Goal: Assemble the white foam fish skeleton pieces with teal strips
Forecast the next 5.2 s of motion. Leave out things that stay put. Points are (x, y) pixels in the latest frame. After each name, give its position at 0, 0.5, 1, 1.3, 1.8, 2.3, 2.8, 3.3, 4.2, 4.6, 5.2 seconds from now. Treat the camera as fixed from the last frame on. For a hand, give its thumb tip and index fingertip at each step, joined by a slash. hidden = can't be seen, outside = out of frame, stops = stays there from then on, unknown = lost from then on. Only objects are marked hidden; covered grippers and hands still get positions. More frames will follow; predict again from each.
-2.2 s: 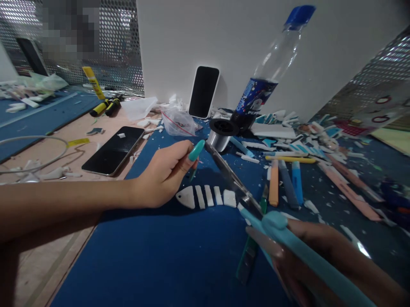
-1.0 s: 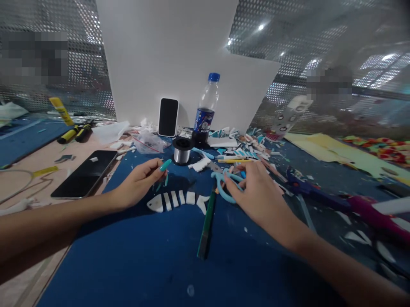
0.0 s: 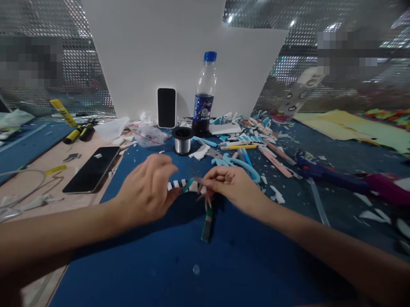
white and teal foam fish skeleton: (183, 183) (183, 183) (183, 183) (187, 176) (190, 179) (189, 180) (181, 186) (179, 187) (181, 194) (175, 188) (181, 191)
green utility knife: (208, 217) (208, 217) (212, 209) (225, 219) (222, 232) stops
left hand: (179, 177)/(181, 171) (174, 192)/(162, 188) (177, 190)/(161, 185) (174, 182)/(174, 174) (178, 189)/(181, 176) (181, 193)/(179, 177) (183, 197)/(183, 183) (183, 199)/(183, 187) (179, 181)/(181, 167) (173, 163)/(178, 158) (176, 173)/(182, 157)
right hand: (197, 182)/(201, 188) (218, 170)/(221, 180) (216, 169)/(220, 180) (219, 173)/(224, 180) (208, 163)/(213, 178) (180, 154)/(186, 165) (180, 169)/(179, 175) (179, 174)/(178, 179) (175, 176)/(175, 166) (172, 172)/(176, 168) (167, 204)/(172, 182)

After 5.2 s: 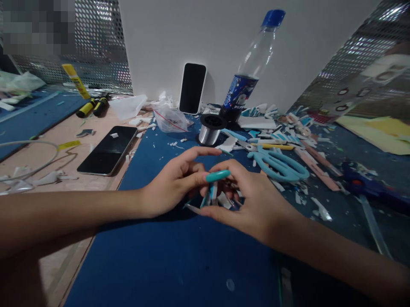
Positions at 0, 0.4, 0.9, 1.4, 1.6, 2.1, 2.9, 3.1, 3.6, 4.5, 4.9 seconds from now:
white and teal foam fish skeleton: (217, 194) (217, 191) (223, 193) (229, 189) (227, 190) (216, 195) (215, 198) (215, 198) (209, 206) stops
left hand: (218, 173)/(222, 153) (210, 163)/(216, 149) (208, 158)/(209, 167) (205, 158)/(206, 157) (206, 158)/(207, 159) (211, 156)/(208, 154) (214, 166)/(214, 153) (215, 165)/(203, 163) (218, 169)/(205, 174) (203, 147)/(194, 159) (211, 158)/(199, 162)
right hand: (202, 209)/(209, 182) (205, 193)/(211, 181) (214, 183)/(213, 174) (229, 157)/(220, 182) (225, 161)/(218, 181) (221, 163)/(217, 171) (223, 164)/(230, 165) (224, 167)/(235, 169) (226, 166)/(225, 166) (218, 174)/(215, 166) (220, 170)/(218, 165)

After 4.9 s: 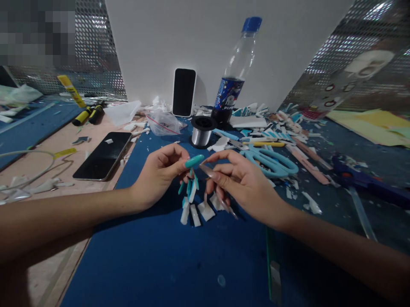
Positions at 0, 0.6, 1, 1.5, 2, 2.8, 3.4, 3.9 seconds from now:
white and teal foam fish skeleton: (195, 205) (200, 197) (200, 197) (201, 197) (203, 196) (196, 204) (198, 208) (196, 208)
left hand: (197, 158)/(187, 162) (200, 168)/(205, 145) (197, 162)/(200, 156) (199, 167)/(202, 158) (201, 170)/(205, 172) (202, 177)/(204, 171) (210, 195)/(210, 194) (210, 200)/(211, 199)
right hand: (205, 169)/(206, 164) (210, 165)/(211, 161) (209, 165)/(211, 162) (211, 159)/(215, 159) (214, 157)/(217, 157) (211, 162)/(215, 161) (211, 171)/(208, 164) (214, 177)/(213, 182)

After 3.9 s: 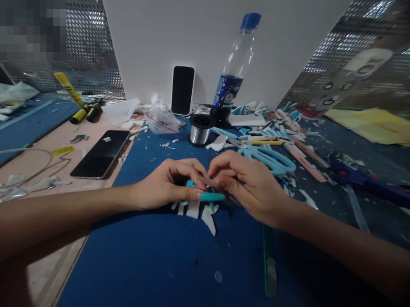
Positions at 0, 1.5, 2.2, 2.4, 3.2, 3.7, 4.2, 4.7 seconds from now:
white and teal foam fish skeleton: (193, 206) (192, 221) (189, 222) (191, 210) (189, 214) (186, 213) (185, 206) (186, 207)
left hand: (208, 197)/(208, 196) (199, 220)/(208, 231) (203, 214)/(211, 220) (206, 194)/(211, 201) (208, 195)/(211, 203) (207, 195)/(211, 202) (205, 189)/(210, 192) (204, 188)/(208, 192)
right hand: (211, 174)/(211, 180) (209, 203)/(219, 215) (203, 195)/(213, 201) (206, 173)/(208, 173) (207, 176)/(198, 166) (207, 175)/(198, 169) (212, 182)/(197, 169) (209, 189)/(194, 175)

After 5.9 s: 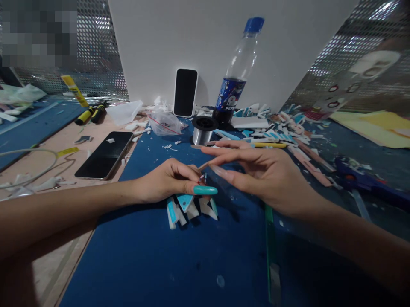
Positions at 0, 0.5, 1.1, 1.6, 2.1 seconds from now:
white and teal foam fish skeleton: (188, 208) (190, 208) (188, 220) (189, 214) (194, 218)
left hand: (209, 190)/(208, 196) (209, 189)/(207, 199) (207, 206)/(213, 209) (209, 195)/(211, 203) (209, 196)/(204, 208)
right hand: (218, 170)/(208, 164) (223, 153)/(220, 166) (203, 182)/(208, 196) (209, 178)/(215, 195) (353, 195)/(335, 158)

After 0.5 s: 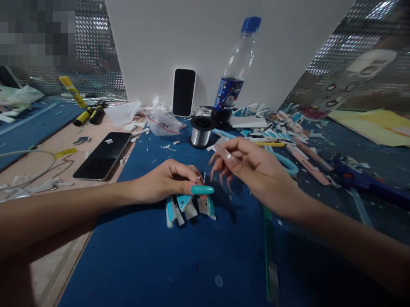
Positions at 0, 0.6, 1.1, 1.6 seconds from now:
white and teal foam fish skeleton: (187, 208) (186, 220) (187, 214) (191, 218)
left hand: (206, 189)/(204, 199) (205, 206)/(211, 209) (206, 195)/(208, 203) (206, 196)/(202, 208)
right hand: (220, 152)/(217, 166) (200, 182)/(206, 196) (206, 178)/(213, 195) (350, 193)/(333, 157)

